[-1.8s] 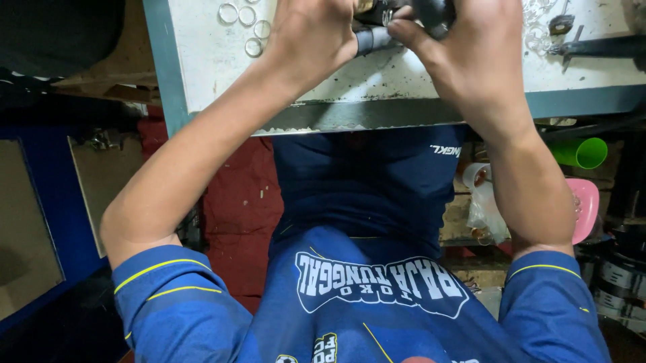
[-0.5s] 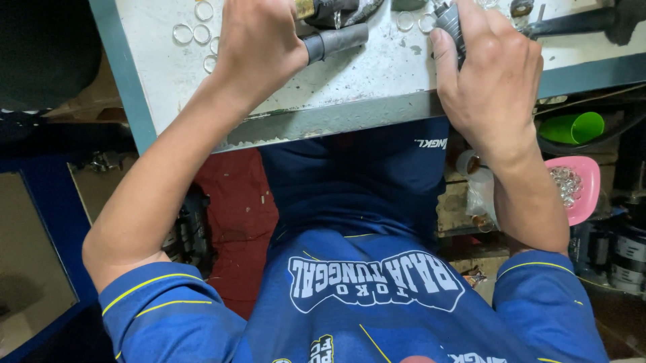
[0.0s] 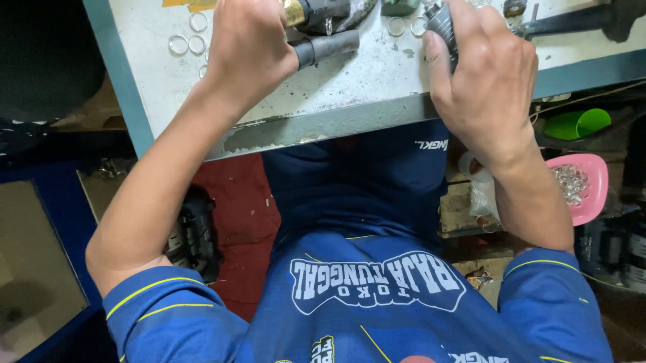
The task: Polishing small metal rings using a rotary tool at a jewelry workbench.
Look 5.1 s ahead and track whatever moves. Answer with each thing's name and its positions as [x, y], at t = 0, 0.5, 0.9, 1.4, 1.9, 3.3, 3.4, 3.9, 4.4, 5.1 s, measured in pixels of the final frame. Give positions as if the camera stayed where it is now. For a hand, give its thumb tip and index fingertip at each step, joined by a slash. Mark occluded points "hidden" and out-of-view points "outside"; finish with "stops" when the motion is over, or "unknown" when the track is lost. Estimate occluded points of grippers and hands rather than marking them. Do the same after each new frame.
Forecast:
handheld rotary tool with ribbed black grip: [443, 28] [414, 52] [419, 45] [391, 42] stops
left hand: [260, 46]/[256, 42] [298, 22]/outside [267, 28]/[261, 30] [270, 35]/[258, 36] [274, 33]/[260, 40] [269, 35]/[262, 42] [265, 37]/[261, 44] [269, 39]/[261, 43] [266, 42]/[259, 43] [269, 38]/[265, 44]
right hand: [429, 35]/outside [402, 62]/[404, 25] [406, 56]/[414, 18] [376, 50]/[390, 25] stops

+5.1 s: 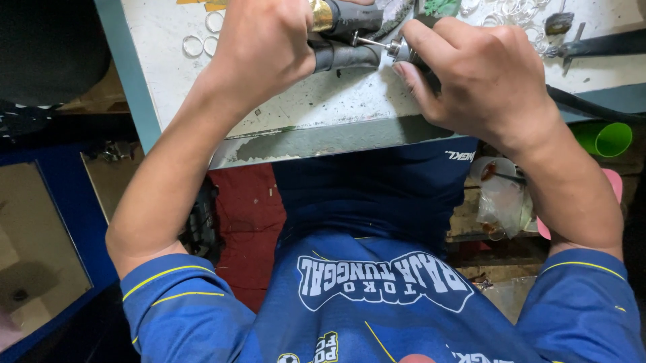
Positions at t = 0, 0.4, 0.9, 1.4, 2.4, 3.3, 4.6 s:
handheld rotary tool with ribbed black grip: [414, 53] [413, 53] [414, 52] [414, 51] [415, 52] [425, 42] [422, 56]
small silver ring: [355, 38] [355, 38] [355, 39] [355, 38] [356, 37] [359, 22] [358, 34]
left hand: [286, 39]/[283, 48] [288, 38]/[284, 48] [285, 42]/[279, 49] [284, 43]/[279, 48] [287, 37]/[283, 46] [338, 27]/[343, 26] [336, 29]/[368, 3]
right hand: [403, 61]/[416, 33] [402, 61]/[415, 32] [404, 61]/[415, 32] [404, 60]/[416, 30] [404, 60]/[417, 30] [406, 57]/[415, 20] [406, 62]/[406, 17]

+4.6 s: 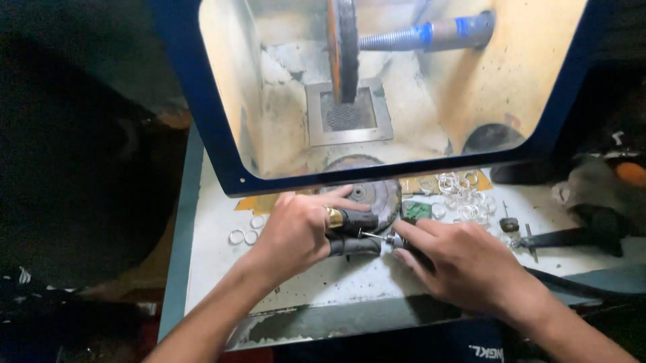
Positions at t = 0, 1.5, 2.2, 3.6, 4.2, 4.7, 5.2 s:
handheld rotary tool with ribbed black grip: [412, 248] [411, 239] [411, 240] [409, 240] [434, 239] [457, 237] [465, 233]
small silver ring: [360, 233] [359, 225] [359, 226] [359, 226] [358, 225] [359, 231] [284, 238]
left hand: [343, 230]/[365, 215] [358, 229]/[340, 231] [344, 222]/[333, 235] [323, 217]/[339, 232] [335, 219]/[348, 227] [341, 218]/[357, 218] [288, 252]/[271, 247]
right hand: [400, 252]/[394, 222] [403, 245]/[391, 215] [401, 243]/[390, 216] [402, 245]/[390, 216] [427, 246]/[416, 215] [446, 245]/[444, 218] [446, 242]/[445, 209]

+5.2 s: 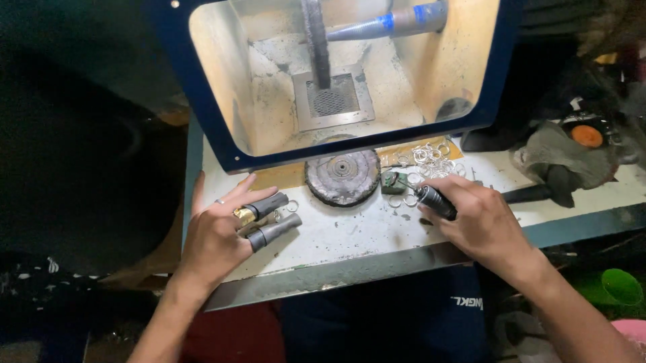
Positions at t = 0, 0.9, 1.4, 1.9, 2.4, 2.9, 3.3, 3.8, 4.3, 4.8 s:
handheld rotary tool with ribbed black grip: [436, 202] [418, 197] [394, 206] [360, 184] [361, 184] [354, 189] [391, 196] [435, 207] [429, 209] [412, 216]
small silver ring: [278, 216] [270, 228] [270, 228] [270, 228] hidden hidden hidden hidden hidden hidden
small silver ring: [411, 200] hidden hidden hidden hidden hidden [340, 203] stops
left hand: [282, 227]/[267, 224] [253, 265]/[235, 238] [250, 264]/[231, 242] [284, 272]/[271, 248] [317, 233]/[324, 222] [324, 207]/[330, 204] [324, 206]/[329, 211] [316, 206]/[330, 210] [314, 202]/[329, 207] [321, 201]/[335, 199]
right hand: [421, 211]/[418, 183] [412, 209]/[413, 178] [387, 219]/[379, 189] [346, 197]/[347, 180] [348, 201]/[351, 175] [347, 205]/[350, 176] [377, 210]/[384, 191] [419, 206]/[429, 189] [417, 204]/[425, 191] [398, 221]/[401, 198]

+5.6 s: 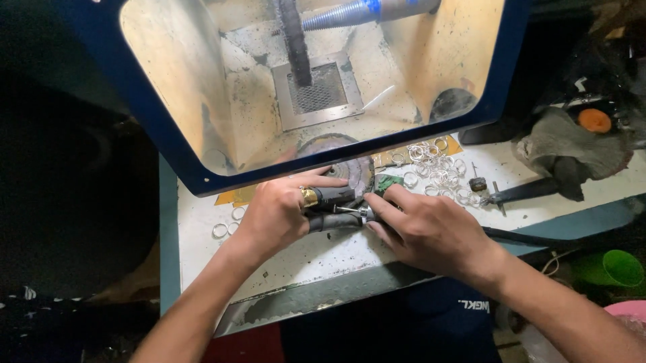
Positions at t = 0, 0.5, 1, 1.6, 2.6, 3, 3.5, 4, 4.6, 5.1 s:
left hand: [317, 205]/[325, 209] [339, 213]/[326, 205] [338, 212]/[324, 212] [331, 209]/[321, 215] [340, 214]/[319, 213] [321, 206]/[319, 214] [320, 206]/[320, 213] [325, 205]/[323, 211] [345, 216]/[334, 202] [346, 215]/[330, 205]

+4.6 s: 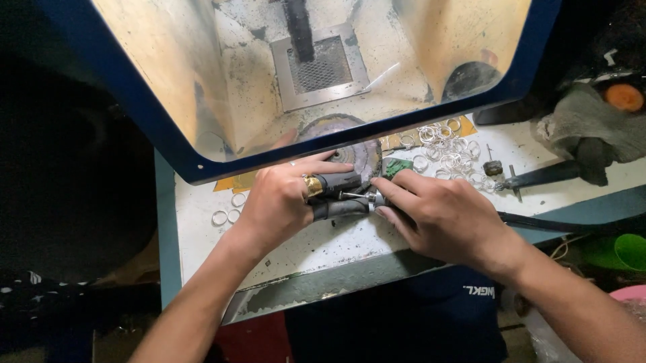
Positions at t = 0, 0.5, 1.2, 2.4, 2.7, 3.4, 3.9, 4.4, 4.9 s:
left hand: [350, 203]/[338, 189] [350, 203]/[334, 191] [348, 202]/[339, 187] [329, 193]/[337, 189] [328, 192]/[335, 191] [334, 197]/[334, 190] [348, 203]/[346, 183] [346, 200]/[341, 184] [352, 206]/[350, 184]

